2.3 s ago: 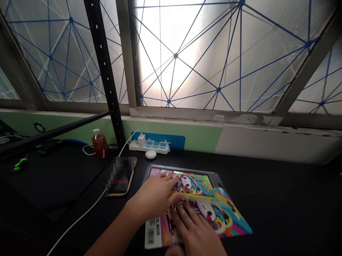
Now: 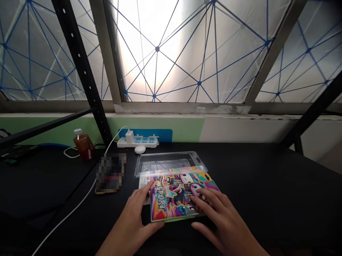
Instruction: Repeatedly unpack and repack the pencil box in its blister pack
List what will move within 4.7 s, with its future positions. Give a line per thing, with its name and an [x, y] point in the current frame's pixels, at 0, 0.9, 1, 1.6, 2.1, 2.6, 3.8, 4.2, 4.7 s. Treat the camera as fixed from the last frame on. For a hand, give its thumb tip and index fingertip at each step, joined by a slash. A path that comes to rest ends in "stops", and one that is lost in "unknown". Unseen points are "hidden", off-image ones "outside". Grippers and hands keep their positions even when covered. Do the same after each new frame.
colorful cartoon pencil box: [182, 199] [183, 192] [183, 191] [184, 196] [181, 188] [181, 192] [186, 193] [177, 160] [170, 163]
left hand: [157, 214]/[155, 181] [161, 205]/[157, 183] [162, 200]/[159, 185] unknown
right hand: [200, 215]/[195, 197] [211, 194]/[204, 180] [210, 199]/[206, 180] [199, 178]/[194, 177] [187, 177]/[184, 182] [187, 172]/[186, 174] [214, 195]/[215, 177] [201, 165]/[201, 151] [188, 166]/[186, 158]

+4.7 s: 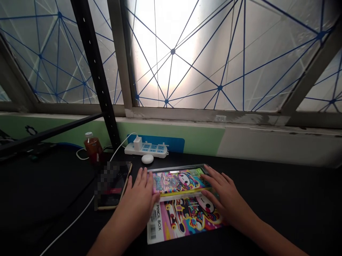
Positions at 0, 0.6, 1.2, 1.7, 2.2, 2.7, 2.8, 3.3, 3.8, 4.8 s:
colorful cartoon pencil box: [179, 182] [176, 181] [167, 181] [167, 181] [168, 185] [168, 192] [169, 192] [168, 193] [168, 193] [195, 197]
printed cardboard backing card: [190, 215] [198, 216] [199, 211] [198, 217] [244, 218] [261, 220] [262, 220] [260, 213] [252, 212] [248, 208]
clear plastic blister tray: [182, 181] [180, 182] [170, 181] [170, 183] [168, 188] [169, 195] [170, 195] [168, 197] [168, 197] [196, 200]
left hand: [157, 193]/[153, 175] [199, 195]/[194, 173] [184, 201]/[182, 177] [182, 197]/[183, 179] [181, 196]/[187, 193] [184, 202]/[189, 196] [184, 201]/[189, 197] [182, 203]/[190, 197] [185, 202]/[191, 195] [174, 169]/[167, 160]
right hand: [201, 189]/[199, 176] [200, 242]/[184, 207] [200, 233]/[191, 200] [198, 211]/[206, 211] [228, 188]/[246, 201] [243, 191]/[259, 200] [243, 189]/[259, 200] [245, 182]/[255, 189] [241, 178]/[250, 190] [235, 182]/[239, 188]

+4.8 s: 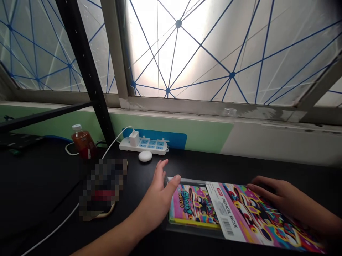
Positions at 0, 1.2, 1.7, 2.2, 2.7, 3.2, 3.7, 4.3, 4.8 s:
colorful cartoon pencil box: [202, 206] hidden [202, 179] [207, 194] [214, 196] [213, 190] [212, 194] hidden hidden
printed cardboard backing card: [259, 215] [208, 192] [212, 188] [214, 215] [215, 199] [214, 183] [213, 182] [206, 196] [229, 194]
clear plastic blister tray: [203, 209] hidden [203, 180] [208, 198] [215, 196] [214, 190] [213, 194] hidden hidden
left hand: [176, 172]/[167, 159] [165, 166]/[159, 159] [162, 161]/[168, 168] [174, 211]/[183, 180] [171, 203]/[194, 182] [182, 196]/[186, 169] [179, 194]/[184, 184] [195, 223]/[190, 177] [195, 220]/[187, 180]
right hand: [245, 185]/[248, 191] [239, 186]/[233, 180] [247, 192]/[266, 200] [252, 225]/[238, 194] [242, 178]/[244, 165] [254, 191]/[256, 174] [254, 202]/[248, 190] [222, 218]/[207, 187] [220, 234]/[203, 191]

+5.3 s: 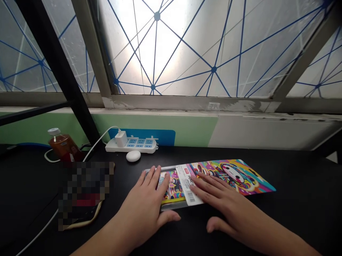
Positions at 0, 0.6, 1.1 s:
printed cardboard backing card: [224, 180] [239, 179] [239, 179]
clear plastic blister tray: [174, 192] [178, 186] [179, 187]
left hand: [180, 216]/[170, 175] [171, 209]/[163, 176] [163, 198]/[160, 177]
right hand: [205, 228]/[190, 188] [212, 191]/[197, 179] [219, 190]/[201, 180]

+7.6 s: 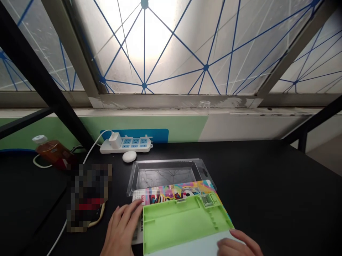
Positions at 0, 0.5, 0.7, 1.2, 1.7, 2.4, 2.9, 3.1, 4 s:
colorful cartoon pencil box: [187, 224] [186, 227] [185, 227] [172, 175] [169, 177] [162, 182] [157, 176] [155, 178] [153, 181]
printed cardboard backing card: [176, 193] [176, 193] [176, 193] [176, 193] [176, 193] [201, 214] [203, 216] [205, 210] [221, 180]
clear plastic blister tray: [170, 176] [170, 176] [170, 176] [170, 176] [170, 176] [164, 181] [160, 177] [158, 178] [156, 181]
left hand: [138, 237]/[142, 206] [142, 240]/[142, 205] [148, 247]/[142, 208] [140, 191]/[136, 167] [137, 191]/[135, 170] [162, 207]/[160, 186] [161, 196]/[166, 178] [159, 194]/[163, 183] [158, 198]/[164, 184]

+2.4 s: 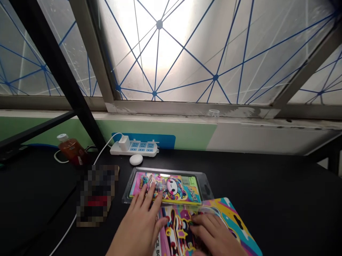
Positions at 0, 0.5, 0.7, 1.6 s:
colorful cartoon pencil box: [166, 188] [161, 182] [160, 184] [157, 187]
printed cardboard backing card: [206, 229] [208, 232] [210, 225] [230, 194]
clear plastic blister tray: [168, 188] [164, 183] [162, 185] [160, 187]
left hand: [164, 214]/[164, 193] [164, 203]/[170, 185] [162, 201]/[167, 190] [161, 205]/[168, 191]
right hand: [190, 248]/[188, 228] [192, 220]/[198, 220] [203, 209]/[209, 210] [219, 171]/[225, 180]

